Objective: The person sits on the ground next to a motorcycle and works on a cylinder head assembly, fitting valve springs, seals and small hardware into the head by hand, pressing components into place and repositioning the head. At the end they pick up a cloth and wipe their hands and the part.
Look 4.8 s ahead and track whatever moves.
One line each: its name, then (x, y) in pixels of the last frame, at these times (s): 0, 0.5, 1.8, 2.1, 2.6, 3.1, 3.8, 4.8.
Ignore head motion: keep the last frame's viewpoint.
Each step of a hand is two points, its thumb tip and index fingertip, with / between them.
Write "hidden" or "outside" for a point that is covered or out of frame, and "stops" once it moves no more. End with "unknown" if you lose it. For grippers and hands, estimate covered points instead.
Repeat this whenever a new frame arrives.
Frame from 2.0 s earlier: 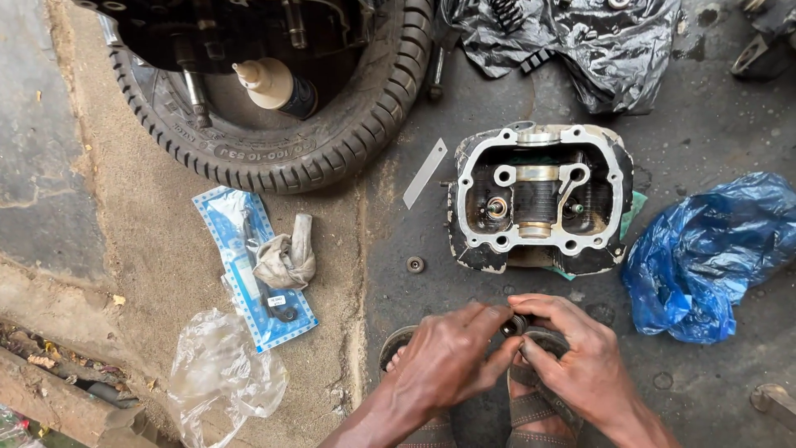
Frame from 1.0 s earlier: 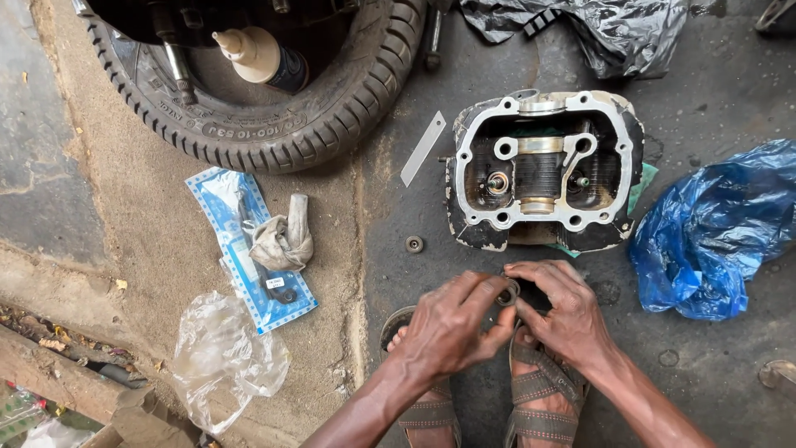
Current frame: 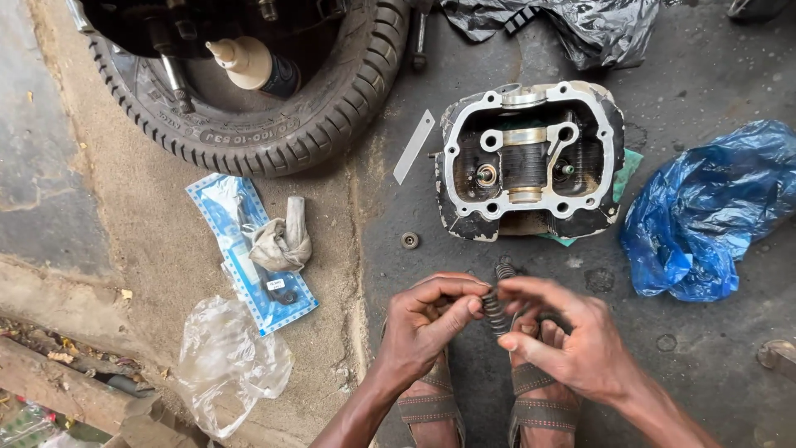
dark coiled valve spring: (494, 312) (529, 325) (516, 301) (486, 174) stops
valve spring with shiny end: hidden (570, 345) (565, 324) (616, 276) (609, 275) (611, 254) (525, 307) (511, 285)
left hand: (473, 305)/(481, 292) (494, 328)/(501, 316) (502, 309)/(501, 276) (473, 195)/(464, 172) (485, 180)/(476, 180) (504, 270)/(496, 255) (518, 326)/(514, 307) (516, 312)/(505, 274)
right hand: (505, 337)/(509, 284) (529, 341)/(523, 309) (533, 321)/(533, 321) (582, 270)/(575, 271) (576, 265)/(574, 266) (600, 262)/(590, 234) (543, 333)/(545, 310) (546, 285)/(533, 270)

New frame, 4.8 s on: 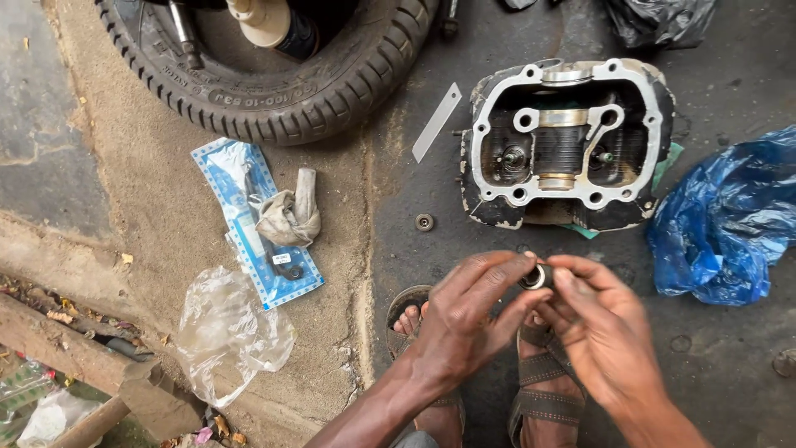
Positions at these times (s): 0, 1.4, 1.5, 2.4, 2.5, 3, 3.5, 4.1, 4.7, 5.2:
metal cylinder head: (567, 144) (567, 144) (567, 144) (567, 144) (567, 144) (567, 144) (567, 144) (547, 141) (545, 152) (540, 140)
valve spring with shiny end: (535, 275) (507, 151) (508, 150) (506, 157) (505, 154) (506, 162) hidden hidden hidden hidden
round metal spring retainer: (424, 221) (424, 221) (424, 221) (424, 221) (424, 221) (432, 202) (488, 161) (482, 157) (491, 164) (484, 156)
left hand: (542, 304)/(533, 264) (495, 173)/(494, 138) (486, 169)/(494, 146) (433, 213)/(435, 202) (423, 206)/(425, 193) (445, 213)/(441, 190) (500, 178)/(496, 143) (491, 169)/(474, 129) (503, 168)/(473, 118) (494, 165)/(465, 142)
right hand: (570, 278)/(556, 261) (561, 227)/(571, 206) (521, 203)/(543, 162) (503, 174)/(511, 154) (502, 172)/(513, 154) (504, 179)/(515, 157) (514, 177)/(517, 157) (509, 161)/(550, 74) (524, 168)/(536, 81) (521, 161)/(535, 76)

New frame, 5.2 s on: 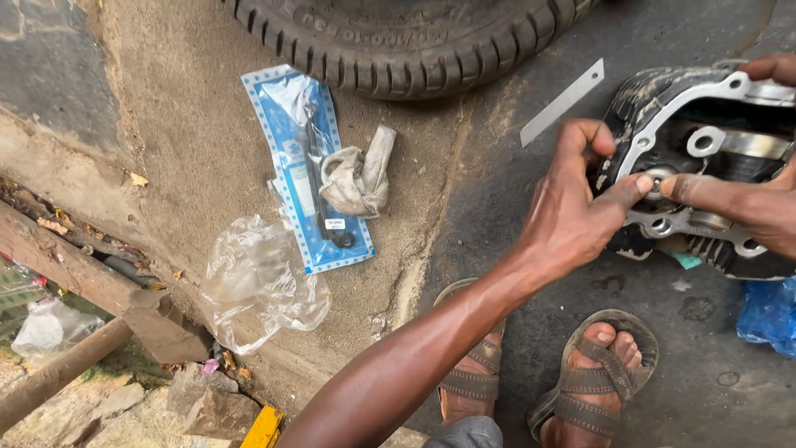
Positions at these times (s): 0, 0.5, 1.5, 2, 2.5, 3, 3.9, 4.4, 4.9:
metal cylinder head: (714, 168) (700, 162) (719, 174) (734, 160) (737, 168) (713, 183) (730, 161) (722, 164) (717, 167)
round metal spring retainer: (657, 184) (642, 184) (645, 188) (653, 179) (659, 188) (642, 198) (647, 173) stops
left hand: (645, 185)/(607, 144) (634, 195)/(585, 115) (637, 198)/(610, 113) (651, 189)/(626, 124) (660, 186)/(627, 116) (651, 186)/(614, 117) (643, 192)/(632, 120) (631, 189)/(648, 172) (618, 158)/(621, 162)
right hand: (663, 179)/(726, 76) (655, 186)/(771, 75) (660, 197)/(732, 75) (658, 189)/(725, 75) (658, 190)/(716, 79) (649, 194)/(703, 86) (668, 182)/(704, 74) (665, 182)/(702, 71) (669, 191)/(706, 74)

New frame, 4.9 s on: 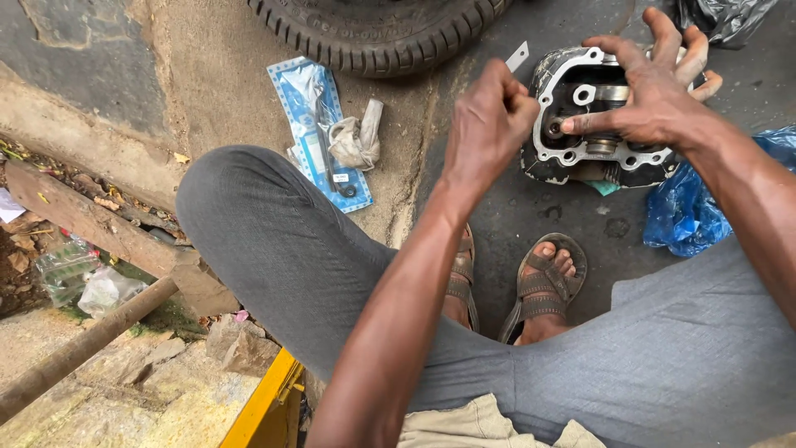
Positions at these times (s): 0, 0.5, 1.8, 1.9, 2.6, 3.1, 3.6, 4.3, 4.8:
metal cylinder head: (603, 116) (603, 117) (605, 113) (608, 113) (610, 111) (618, 109) (613, 108) (615, 110) (606, 111)
left hand: (518, 101)/(519, 103) (539, 129)/(536, 105) (545, 128)/(546, 118) (547, 126)/(548, 118) (539, 128)/(547, 119) (544, 120)/(546, 126) (546, 131)/(553, 126) (540, 121)/(535, 103) (541, 120)/(533, 107)

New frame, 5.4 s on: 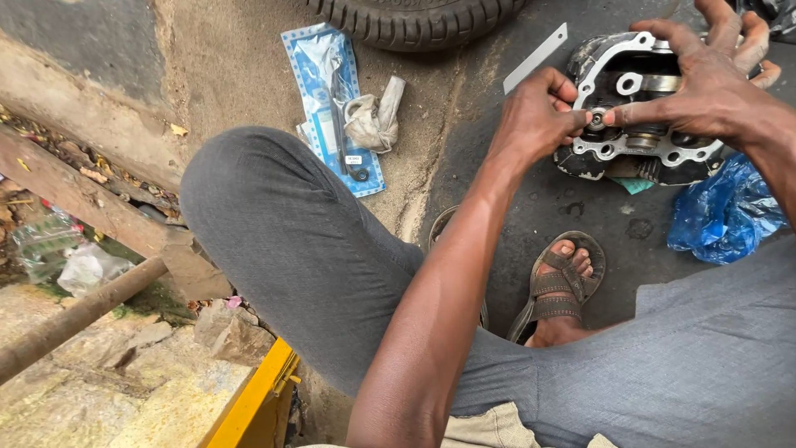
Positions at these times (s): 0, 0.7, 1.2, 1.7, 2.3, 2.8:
metal cylinder head: (647, 107) (641, 103) (681, 117) stops
round metal spring retainer: (597, 119) (602, 117) (618, 129) stops
off-white cloth rag: (373, 121) (373, 121) (373, 121) (386, 124) (531, 154) (557, 180)
left hand: (588, 116)/(575, 101) (588, 112)/(577, 95) (479, 58)/outside (400, 137)/(378, 129) (566, 230)/(540, 137) (577, 221)/(571, 151)
right hand: (616, 127)/(643, 34) (644, 61)/(662, 19) (720, 31)/(742, 2) unknown

